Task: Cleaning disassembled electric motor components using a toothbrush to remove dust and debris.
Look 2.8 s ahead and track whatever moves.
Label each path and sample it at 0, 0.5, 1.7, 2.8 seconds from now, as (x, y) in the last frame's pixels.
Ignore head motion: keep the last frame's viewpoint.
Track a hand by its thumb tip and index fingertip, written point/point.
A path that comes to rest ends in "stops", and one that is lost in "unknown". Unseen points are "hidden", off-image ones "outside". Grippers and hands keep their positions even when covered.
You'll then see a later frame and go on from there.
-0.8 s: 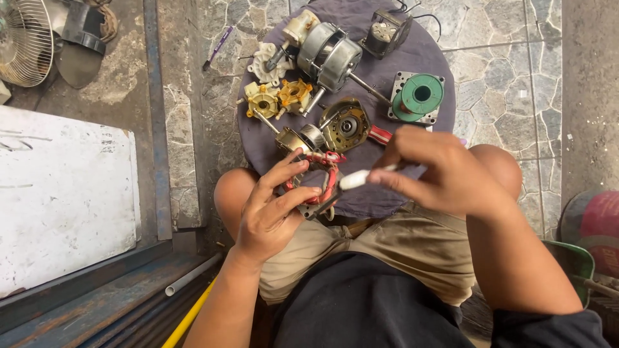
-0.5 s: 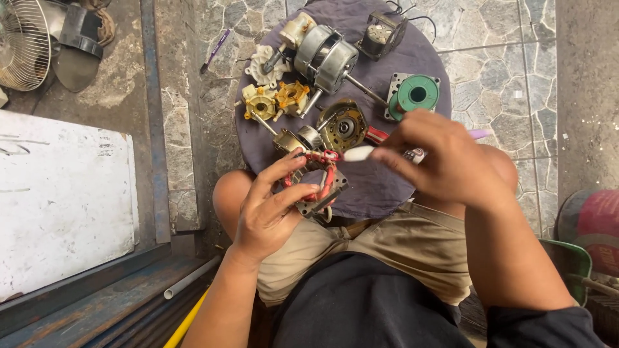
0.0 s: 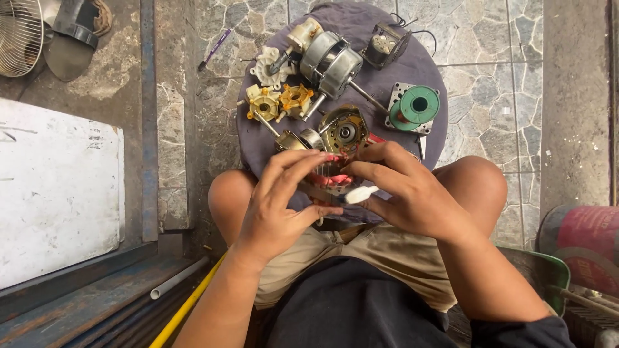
motor stator with red copper windings: (329, 179) (327, 182) (329, 171) (339, 165)
white and purple toothbrush: (392, 184) (400, 165) (409, 171) (388, 151)
left hand: (339, 207)/(322, 157) (334, 206)/(320, 176) (331, 192)/(332, 171) (328, 195)/(312, 151)
right hand: (361, 189)/(349, 168) (401, 181)/(366, 139) (364, 189)/(389, 178) (357, 172)/(341, 143)

